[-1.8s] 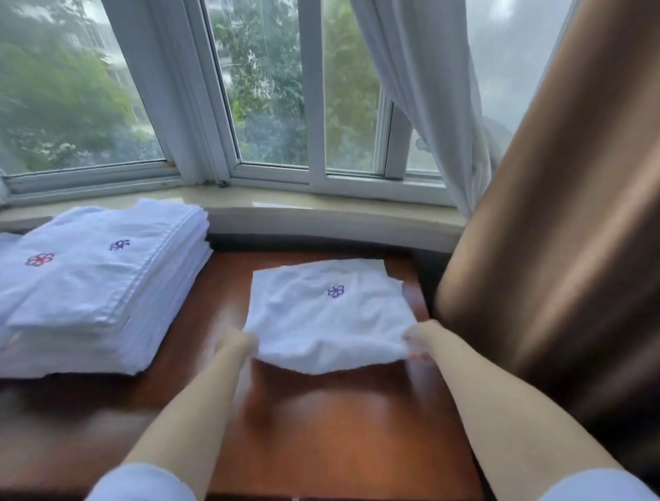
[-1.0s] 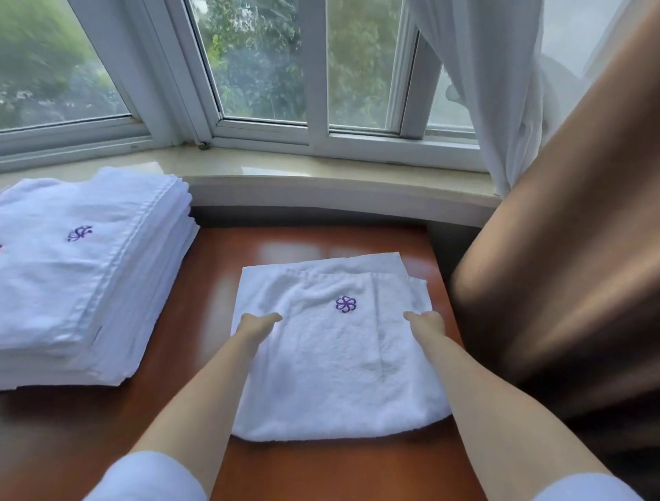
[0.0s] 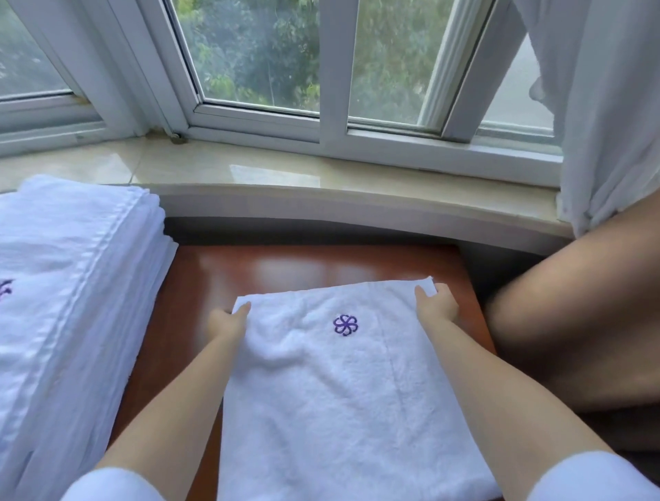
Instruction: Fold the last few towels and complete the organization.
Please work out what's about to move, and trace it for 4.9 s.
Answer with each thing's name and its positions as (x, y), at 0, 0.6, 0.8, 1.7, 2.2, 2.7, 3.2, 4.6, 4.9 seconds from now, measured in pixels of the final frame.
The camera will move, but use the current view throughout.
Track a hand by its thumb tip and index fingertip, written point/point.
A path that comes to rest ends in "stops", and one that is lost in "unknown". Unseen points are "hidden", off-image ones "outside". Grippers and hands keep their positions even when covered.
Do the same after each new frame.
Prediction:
white towel with purple flower: (345, 387) (347, 388) (344, 382) (363, 307) (442, 365) (419, 384) (387, 333) (361, 342) (367, 366)
left hand: (247, 305)/(234, 317) (237, 303)/(235, 313) (238, 303)/(231, 315) (214, 217)/(219, 247) (178, 278)/(188, 346) (251, 258)/(241, 260) (235, 347)/(244, 348) (285, 318)/(257, 319) (283, 352)/(273, 338)
right hand: (420, 287)/(429, 287) (428, 285)/(427, 277) (433, 274)/(428, 272) (526, 205)/(511, 213) outside (627, 248)/(598, 258) (565, 338)/(547, 318) (444, 306)/(470, 306) (460, 347)/(462, 336)

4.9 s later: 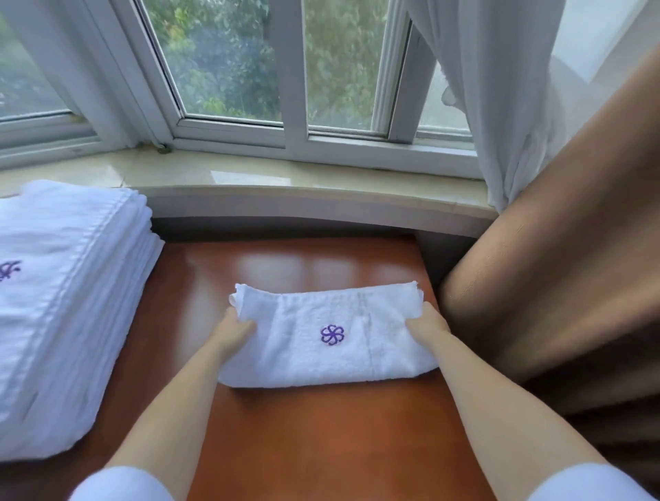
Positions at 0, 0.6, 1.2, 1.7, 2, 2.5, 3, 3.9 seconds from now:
white towel with purple flower: (330, 337) (303, 377) (68, 441) outside outside outside outside outside
left hand: (255, 325)/(247, 316) (224, 399)/(228, 385) outside outside outside outside outside outside
right hand: (411, 318)/(415, 311) (377, 339)/(371, 313) (31, 427)/(14, 375) outside outside outside outside outside

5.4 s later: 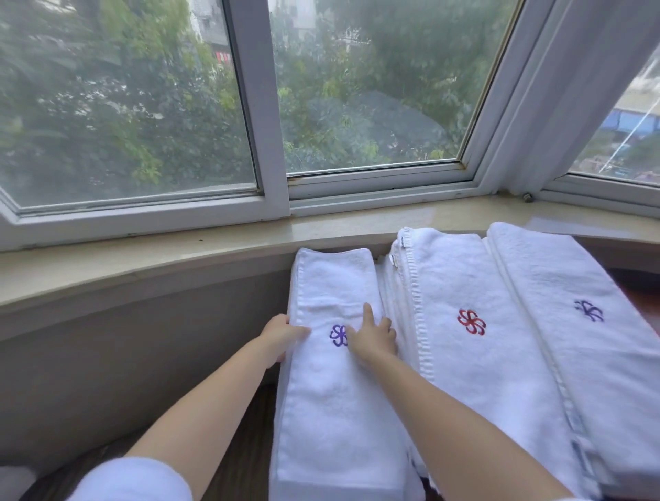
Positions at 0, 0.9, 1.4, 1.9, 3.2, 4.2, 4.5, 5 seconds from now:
white towel with purple flower: (590, 331) (590, 331) (590, 331) (590, 331) (634, 336) outside (521, 395) (326, 385)
left hand: (309, 330)/(302, 328) (313, 428)/(294, 405) (400, 378)/(410, 382) (504, 325)/(515, 324) (635, 251)/(616, 231) outside (490, 263)/(502, 265) (276, 279)/(291, 286)
right hand: (349, 324)/(368, 304) (371, 421)/(373, 396) (479, 360)/(480, 336) (589, 339)/(591, 323) outside/(633, 293) outside (616, 236)/(546, 276) (362, 264)/(333, 286)

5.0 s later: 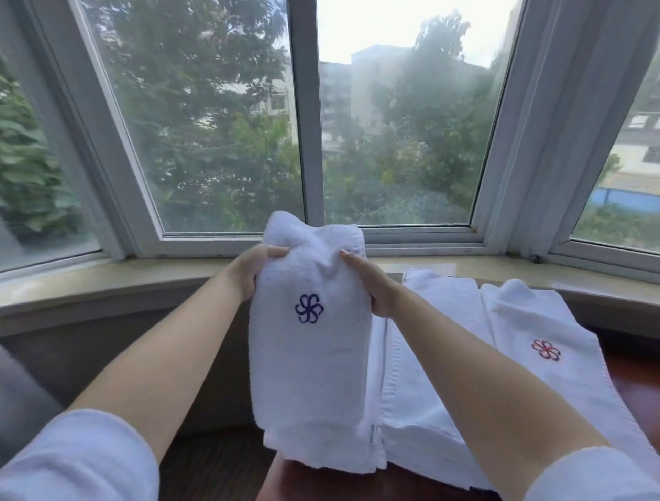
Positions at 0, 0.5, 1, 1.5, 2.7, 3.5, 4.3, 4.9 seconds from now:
white towel with purple flower: (311, 325) (328, 319) (335, 338) (332, 332) (338, 326) stops
white towel with red flower: (552, 359) (552, 359) (552, 359) (552, 359) (552, 359) (538, 376) (528, 372) (537, 368)
left hand: (292, 254)/(300, 262) (326, 267)/(333, 267) (333, 296)/(328, 304) (316, 321)/(308, 327) (368, 328)/(374, 330) (498, 305)/(500, 307) (490, 284)/(477, 298) (520, 297)/(511, 288)
right hand: (339, 250)/(324, 265) (353, 265)/(356, 262) (363, 304)/(382, 307) (351, 338)/(377, 327) (431, 337)/(430, 337) (574, 330)/(583, 332) (564, 285)/(564, 278) (564, 316)/(569, 308)

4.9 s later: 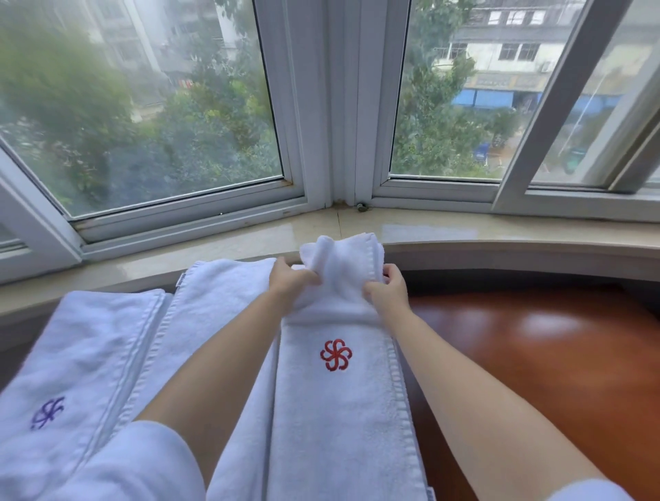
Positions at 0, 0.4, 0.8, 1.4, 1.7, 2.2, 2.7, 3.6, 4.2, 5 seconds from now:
white towel with red flower: (338, 367) (339, 377) (329, 394) (183, 429) (30, 458) outside (66, 387) (30, 465) outside (118, 380)
left hand: (318, 280)/(311, 268) (303, 298)/(311, 273) (288, 294)/(291, 278) (135, 412)/(204, 379) outside/(47, 413) outside (23, 365)/(47, 336) outside outside (66, 301)/(87, 303)
right hand: (367, 291)/(371, 281) (372, 318)/(363, 294) (339, 263)/(339, 253) (265, 203)/(268, 180) (105, 243)/(135, 193) (3, 304)/(36, 262) (119, 318)/(140, 305) (34, 460)/(53, 446) outside (141, 415)/(142, 413)

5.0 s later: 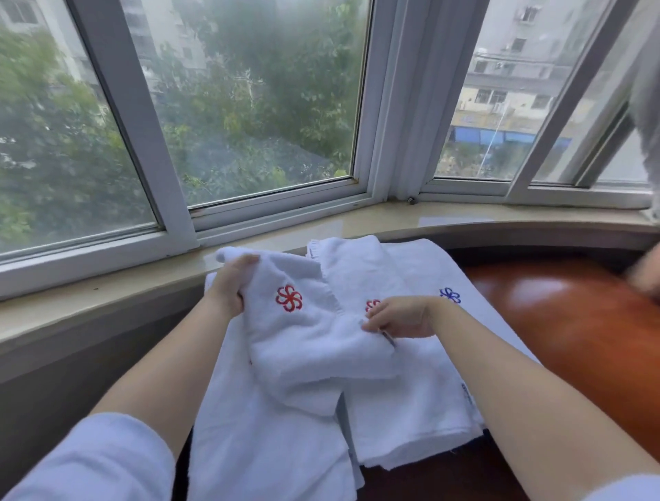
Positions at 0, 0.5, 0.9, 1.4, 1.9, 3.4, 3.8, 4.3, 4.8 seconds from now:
white towel with red flower: (309, 320) (408, 279) (456, 304) (465, 310) (461, 326) (457, 314) stops
white towel with red flower: (263, 424) (263, 424) (263, 424) (263, 424) (263, 424) (263, 424) (263, 424) (257, 376) (255, 380)
left hand: (266, 259)/(266, 265) (379, 205)/(374, 183) (436, 241)/(411, 237) (448, 297)/(414, 293) (446, 308)/(423, 291) (348, 307)/(333, 289) (297, 355)/(286, 332) (302, 420)/(299, 402) (258, 363)/(273, 358)
right hand: (361, 331)/(361, 330) (459, 270)/(463, 283) (502, 311)/(492, 316) (536, 349)/(514, 344) (506, 332)/(494, 342) (400, 299)/(404, 295) (372, 307)/(364, 291) (315, 340)/(301, 337) (298, 341)/(299, 335)

